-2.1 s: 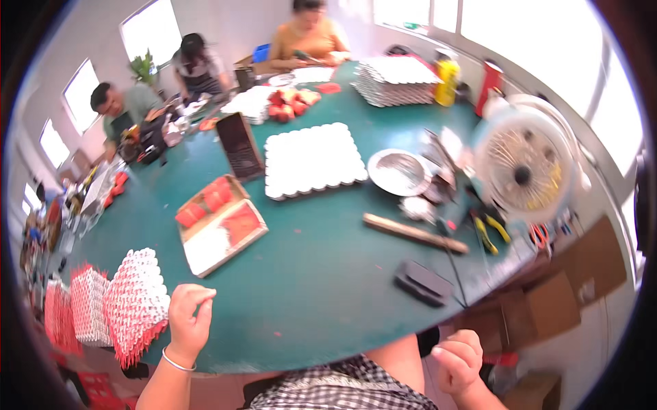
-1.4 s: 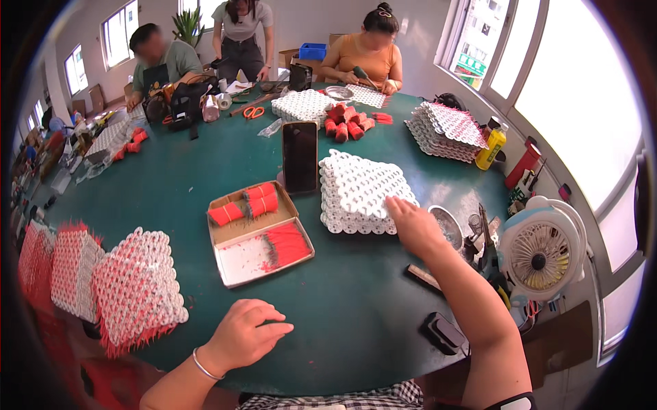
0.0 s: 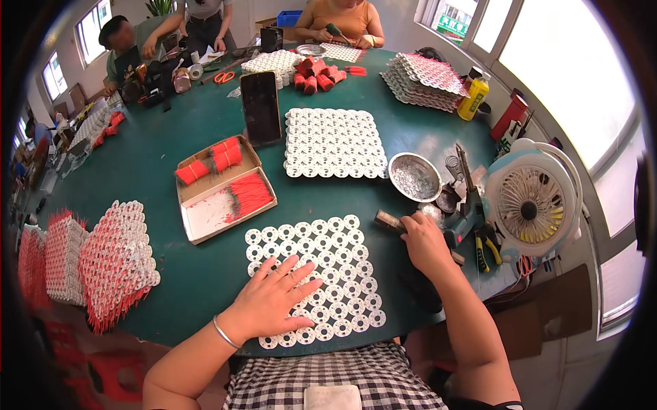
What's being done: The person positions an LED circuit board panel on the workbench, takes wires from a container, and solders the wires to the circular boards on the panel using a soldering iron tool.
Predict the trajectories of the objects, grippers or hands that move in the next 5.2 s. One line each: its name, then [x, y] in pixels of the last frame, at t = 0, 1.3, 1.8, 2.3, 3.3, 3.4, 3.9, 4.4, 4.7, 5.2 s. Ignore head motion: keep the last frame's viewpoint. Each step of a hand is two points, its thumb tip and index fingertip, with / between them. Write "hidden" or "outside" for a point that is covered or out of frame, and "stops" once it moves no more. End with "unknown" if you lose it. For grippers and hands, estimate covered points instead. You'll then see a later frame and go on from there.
wooden stick: [416, 237] [400, 248] [400, 248] [400, 248] [400, 248] [400, 248] [398, 247] [414, 243] hidden hidden
black case: [421, 289] [193, 189] [193, 147] stops
small bunch of red wires: hidden hidden hidden hidden hidden hidden [234, 176] [217, 246] [207, 254] [216, 248]
left hand: [309, 325]/[318, 283] [184, 196]/[179, 179] [187, 135]/[186, 143] [199, 148]/[198, 140] [246, 187]/[249, 178] [233, 191]/[236, 184] [235, 173]/[237, 167] [225, 244]/[222, 231] [215, 251]/[211, 237] [225, 248]/[219, 233]
right hand: [403, 237]/[405, 224] [495, 386]/[508, 365] unknown

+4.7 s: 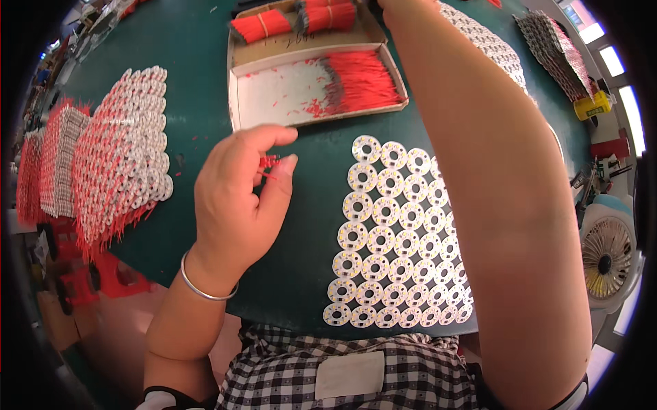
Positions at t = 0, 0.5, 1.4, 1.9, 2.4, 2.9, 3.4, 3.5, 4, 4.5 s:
white LED circuit board panel: [409, 238] [409, 238] [419, 242] [446, 263] [436, 257] [440, 265] [449, 268] stops
wooden stick: hidden hidden [512, 235] [524, 227] [530, 235] stops
small bunch of red wires: [269, 164] [288, 157] [371, 260] [401, 296] [353, 264] [339, 271] [413, 316] [423, 321] [419, 316] [424, 338]
left hand: [285, 161]/[284, 135] [305, 160]/[303, 131] [360, 268]/[377, 242] [392, 289]/[414, 264] [364, 257]/[369, 256] [358, 268]/[368, 263] [424, 354]/[444, 333] [431, 345]/[442, 315] [417, 339]/[445, 282] [421, 348]/[422, 348]
right hand: outside outside [486, 251]/[505, 215] [516, 227]/[524, 207] [430, 303]/[444, 268] [434, 309]/[449, 271] [392, 384]/[387, 305] [401, 367]/[418, 301] [423, 318]/[434, 310] [428, 342]/[433, 325]

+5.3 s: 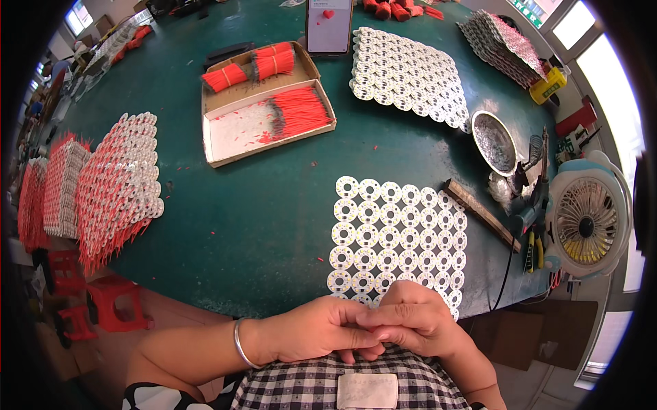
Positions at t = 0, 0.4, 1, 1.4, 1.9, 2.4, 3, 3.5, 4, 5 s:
small bunch of red wires: [372, 330] [371, 311] [369, 316] [371, 308] [375, 302] [323, 273] [349, 291] [345, 235] [345, 202] [345, 198]
green soldering gun: [536, 199] [536, 199] [536, 199] [536, 199] [536, 199] [536, 199] [579, 210] [568, 205] [483, 189] [436, 257]
left hand: [378, 333]/[382, 344] [373, 318]/[378, 323] [369, 319]/[367, 320] [368, 317]/[381, 316] [372, 310]/[382, 302] [321, 279]/[327, 273] [335, 287]/[343, 282] [329, 232]/[336, 228] [329, 207]/[336, 204] [332, 205]/[338, 195]
right hand: [370, 343]/[364, 314] [369, 315]/[376, 305] [372, 314]/[375, 307] [374, 310]/[369, 286] [374, 340]/[373, 260] [548, 233]/[535, 227] [561, 218]/[555, 217] [556, 248]/[571, 213] [482, 245]/[446, 234] [418, 303]/[426, 268]

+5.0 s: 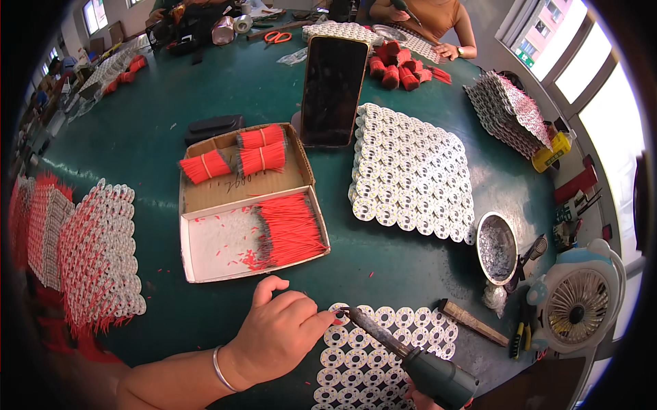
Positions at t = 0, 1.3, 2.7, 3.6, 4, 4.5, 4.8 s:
small bunch of red wires: [336, 321] [340, 327] [332, 339] [336, 348] [338, 345] [332, 346] [326, 359]
green soldering gun: [423, 367] [424, 374] [414, 388] [428, 389] [417, 391] [435, 391] [421, 397]
left hand: [322, 327]/[329, 318] [328, 331]/[330, 325] [316, 344]/[322, 338] [318, 348]/[327, 346] [323, 349]/[328, 345] [317, 354]/[321, 347] [312, 363]/[317, 358]
right hand: [401, 398]/[412, 367] [418, 392]/[420, 373] [404, 409]/[403, 391] outside/[408, 396] outside/[405, 392] [412, 407]/[413, 389] outside/[402, 401]

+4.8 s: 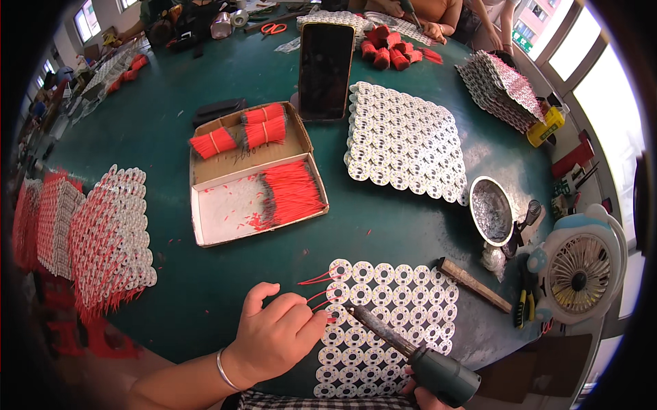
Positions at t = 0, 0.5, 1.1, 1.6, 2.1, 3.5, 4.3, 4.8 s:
small bunch of red wires: [330, 320] [332, 318] [332, 316] [333, 317] [329, 318] [334, 331] [331, 337] [328, 336]
green soldering gun: [426, 363] [415, 364] [422, 368] [412, 364] [452, 366] [436, 377] [413, 382] [423, 384]
left hand: [316, 325]/[321, 319] [318, 324]/[322, 319] [318, 322]/[322, 317] [318, 321]/[322, 315] [315, 322]/[319, 317] [320, 333]/[327, 328] [314, 344]/[323, 338] [315, 342]/[321, 339]
right hand: [410, 385]/[407, 369] [403, 389]/[403, 371] [406, 388]/[404, 373] [401, 390]/[404, 368] [421, 392]/[423, 370] [405, 393]/[409, 372] [400, 396]/[406, 375] [402, 402]/[406, 382]

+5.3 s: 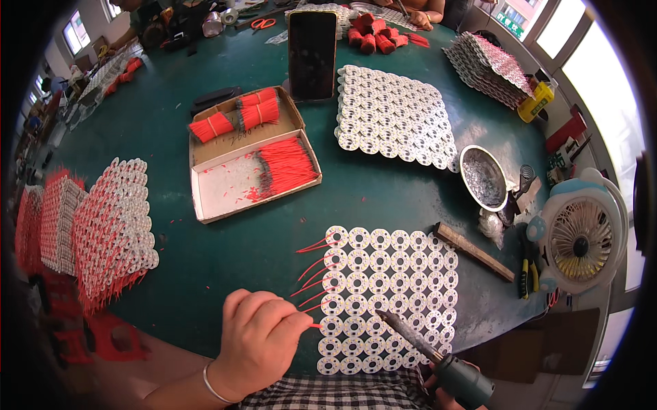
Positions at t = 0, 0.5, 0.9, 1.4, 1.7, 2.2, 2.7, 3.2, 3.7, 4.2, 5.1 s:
small bunch of red wires: [315, 326] [335, 317] [335, 313] [331, 320] [326, 329] [328, 327] [307, 343] [333, 332] [333, 332] [327, 344] [327, 351]
green soldering gun: [450, 369] [424, 365] [418, 363] [438, 368] [425, 371] [419, 371] [446, 366] [423, 374] [435, 375] [426, 380] [435, 383]
left hand: [301, 327]/[307, 322] [319, 323]/[327, 320] [322, 322]/[329, 316] [319, 325]/[324, 321] [312, 335]/[317, 330] [314, 334]/[319, 329] [286, 342]/[294, 335] [320, 342]/[325, 337] [319, 341]/[326, 336] [310, 353]/[317, 352] [315, 357]/[321, 354]
right hand: [435, 388]/[440, 360] [401, 389]/[407, 365] [400, 384]/[408, 359] [417, 383]/[415, 363] [407, 390]/[412, 366] [398, 389]/[407, 363] [418, 395]/[423, 367] [409, 389]/[410, 368] [413, 388]/[417, 369] [409, 394]/[410, 375] [419, 396]/[421, 374]

